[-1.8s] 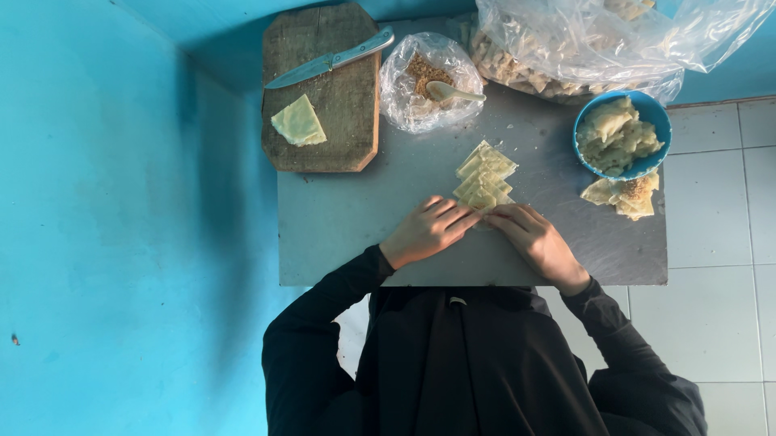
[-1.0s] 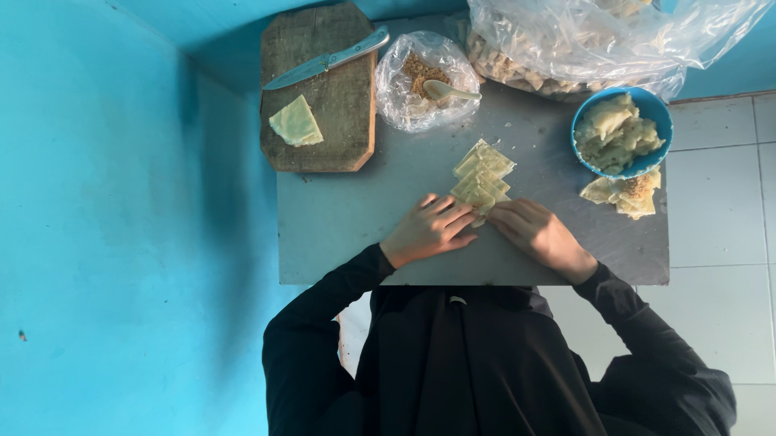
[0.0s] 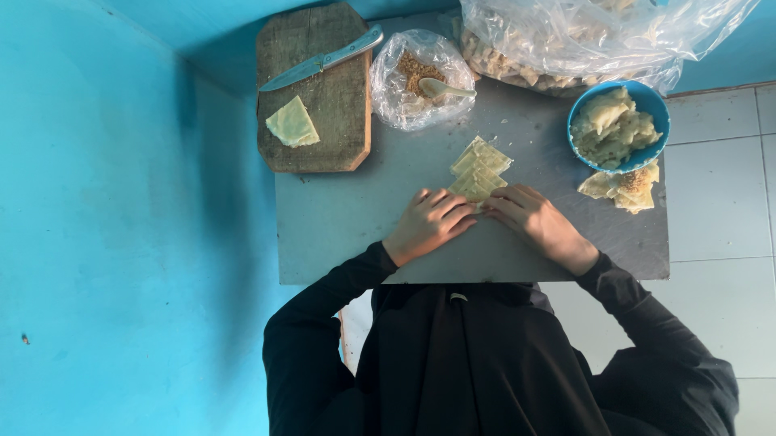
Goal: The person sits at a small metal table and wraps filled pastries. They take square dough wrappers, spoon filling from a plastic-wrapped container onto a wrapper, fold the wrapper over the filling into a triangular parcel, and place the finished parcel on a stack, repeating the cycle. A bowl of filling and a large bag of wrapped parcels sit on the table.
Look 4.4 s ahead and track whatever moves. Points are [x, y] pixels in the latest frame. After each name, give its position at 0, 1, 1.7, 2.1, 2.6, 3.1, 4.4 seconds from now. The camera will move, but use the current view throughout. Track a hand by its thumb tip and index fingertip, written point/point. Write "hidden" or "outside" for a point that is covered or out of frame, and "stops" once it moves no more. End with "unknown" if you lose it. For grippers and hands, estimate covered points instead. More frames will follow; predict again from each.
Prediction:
pale yellow dough wrapper: [478, 207] [477, 200] [477, 202] [477, 199] [478, 195] [475, 194] [476, 185]
left hand: [470, 222]/[470, 207] [466, 204]/[462, 201] [469, 212]/[469, 200] [470, 208]/[469, 199] [471, 203]/[470, 194] [471, 201]/[468, 190] [469, 196]/[468, 184]
right hand: [495, 220]/[487, 204] [490, 202]/[487, 193] [489, 216]/[482, 200] [493, 214]/[480, 195] [490, 199]/[484, 189] [494, 209]/[479, 191] [487, 196]/[481, 184]

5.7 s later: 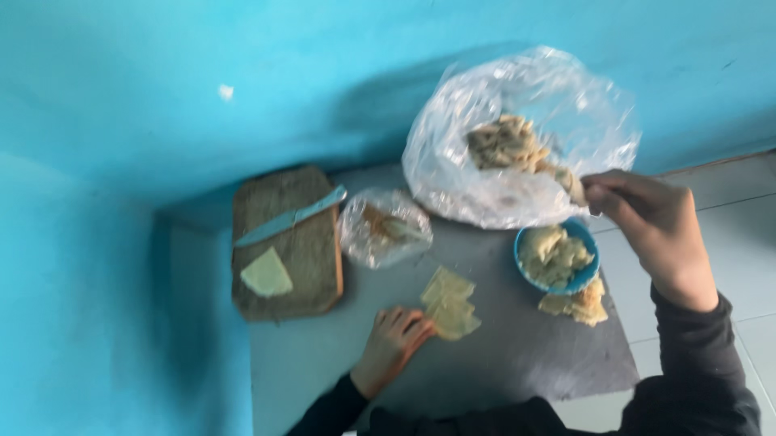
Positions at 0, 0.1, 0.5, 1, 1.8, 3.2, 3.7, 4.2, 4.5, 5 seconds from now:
small pale plastic spoon: [406, 230] [406, 230] [406, 230] [406, 230] [410, 209] [454, 255] [470, 298] [464, 301] [464, 303] [472, 298]
pale yellow dough wrapper: [569, 183] [576, 155] [550, 131] hidden hidden hidden hidden hidden hidden hidden
left hand: [430, 337]/[429, 327] [432, 337]/[429, 328] [433, 337]/[431, 327] [426, 336]/[439, 324] [443, 317]/[446, 306] [439, 312]/[436, 306] [436, 309]/[433, 305] stops
right hand: [591, 201]/[582, 191] [598, 165]/[587, 159] [569, 132]/[552, 133] [532, 219]/[519, 208] [440, 215]/[435, 207] [485, 253]/[482, 248] [497, 298]/[493, 286] [509, 321]/[486, 297] [508, 319]/[488, 299] [497, 296]/[496, 288]

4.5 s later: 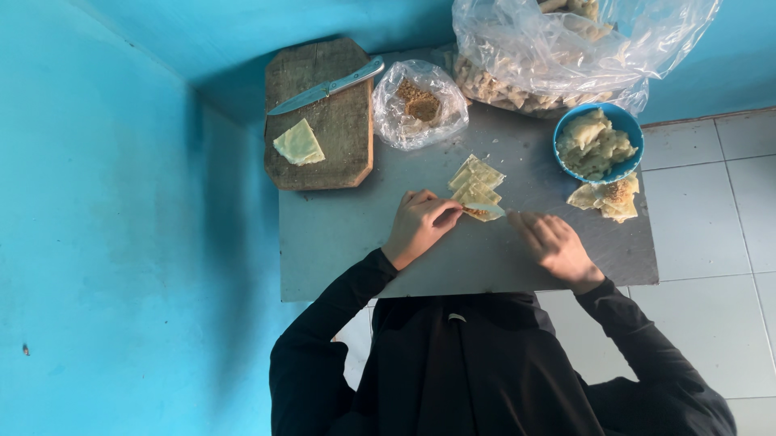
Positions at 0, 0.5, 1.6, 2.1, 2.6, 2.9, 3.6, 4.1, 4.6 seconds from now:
small pale plastic spoon: [489, 210] [497, 206] [432, 112] [439, 108] [495, 195] [491, 202] [434, 113] stops
left hand: [459, 215]/[457, 208] [455, 218]/[458, 208] [458, 223]/[461, 212] [456, 220]/[458, 210] [455, 222]/[458, 210] [455, 222]/[458, 211] [456, 218]/[453, 210] [457, 220]/[459, 215] [455, 230]/[468, 215]
right hand: [530, 232]/[513, 209] [523, 209]/[523, 201] [448, 122]/[445, 110] [464, 107]/[464, 103] [522, 187]/[520, 181] [518, 200]/[514, 193] [445, 124]/[445, 105] [511, 218]/[502, 203] [506, 221]/[500, 211]

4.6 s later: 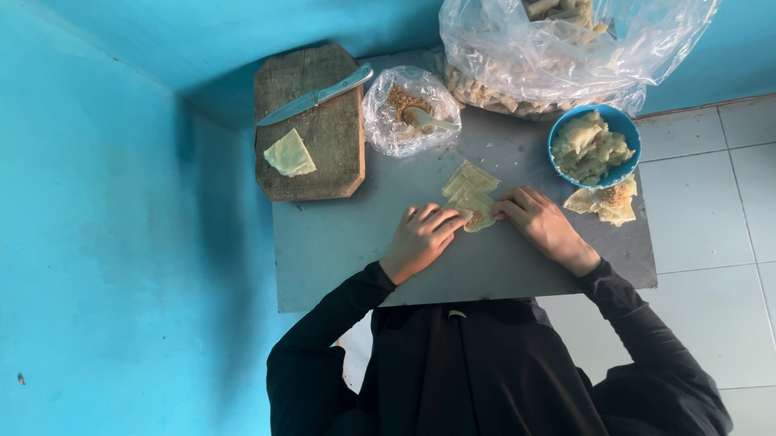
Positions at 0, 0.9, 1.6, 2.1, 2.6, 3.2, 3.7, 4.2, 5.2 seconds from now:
left hand: [453, 231]/[466, 216] [454, 235]/[466, 222] [451, 235]/[465, 218] [459, 238]/[465, 221] [464, 223]/[459, 217] [461, 226]/[458, 214] [459, 224]/[456, 214] [462, 216]/[457, 211] [462, 216]/[460, 205]
right hand: [504, 221]/[498, 211] [486, 225]/[480, 212] [489, 232]/[478, 215] [499, 242]/[481, 223] [481, 219]/[480, 209] [481, 224]/[479, 212] [482, 222]/[479, 212] [480, 214]/[478, 208] [476, 215]/[471, 206]

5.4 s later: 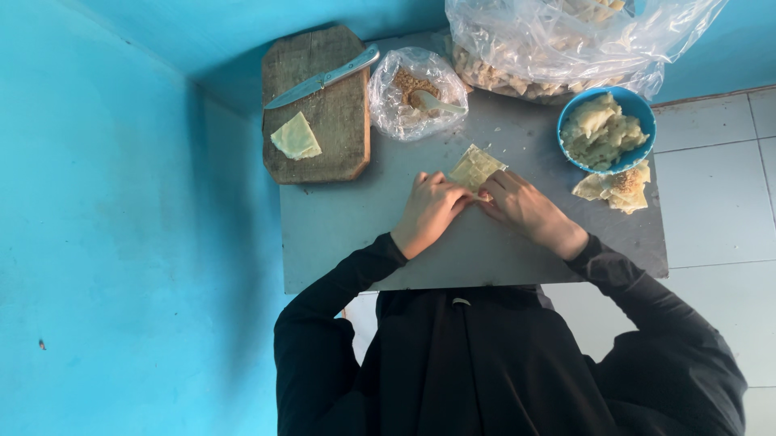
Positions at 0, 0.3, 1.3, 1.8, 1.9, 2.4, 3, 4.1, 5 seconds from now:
left hand: [470, 202]/[470, 195] [467, 204]/[469, 195] [467, 195]/[460, 189] [465, 205]/[462, 192] [464, 208]/[462, 191] [464, 202]/[466, 192] [463, 198]/[462, 192] [467, 197]/[464, 185] [464, 195]/[461, 177]
right hand: [481, 207]/[482, 191] [482, 207]/[485, 191] [478, 191]/[486, 183] [490, 212]/[476, 192] [492, 213]/[476, 193] [490, 212]/[470, 188] [486, 200]/[477, 186] stops

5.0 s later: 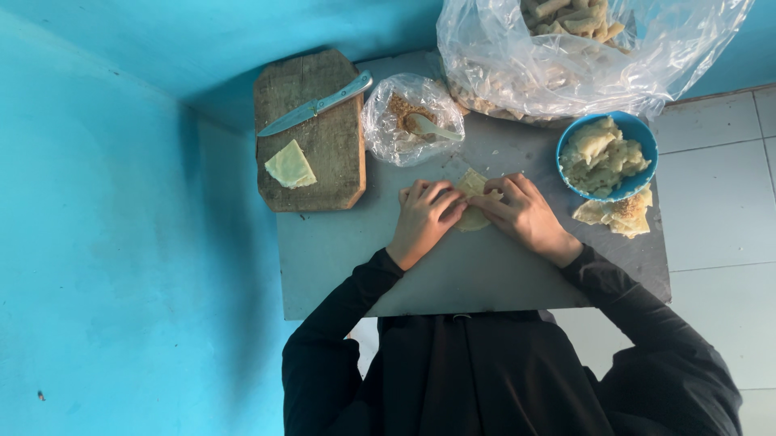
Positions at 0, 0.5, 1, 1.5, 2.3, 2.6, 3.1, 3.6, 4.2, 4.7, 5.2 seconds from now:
small pale plastic spoon: [430, 127] [430, 127] [430, 127] [430, 127] [430, 127] [430, 127] [427, 108] [432, 114] [463, 147] [502, 200] [486, 209]
pale yellow dough wrapper: [470, 200] [469, 194] [487, 188] [518, 206] hidden hidden hidden hidden hidden hidden hidden
left hand: [463, 209]/[459, 191] [456, 218]/[450, 205] [454, 228]/[450, 212] [459, 229]/[457, 220] [462, 232]/[460, 218] [464, 219]/[465, 210] [458, 212]/[467, 203] [461, 213]/[471, 205] [463, 217]/[462, 211] [453, 211]/[452, 206] [457, 208]/[455, 203]
right hand: [485, 210]/[471, 194] [481, 204]/[475, 185] [489, 194]/[488, 179] [540, 211]/[522, 191] [502, 141]/[500, 124] [459, 125]/[461, 98] [461, 125]/[450, 100] [464, 108]/[458, 100] [508, 138]/[498, 134] [536, 189]/[528, 182] [520, 201]/[514, 192]

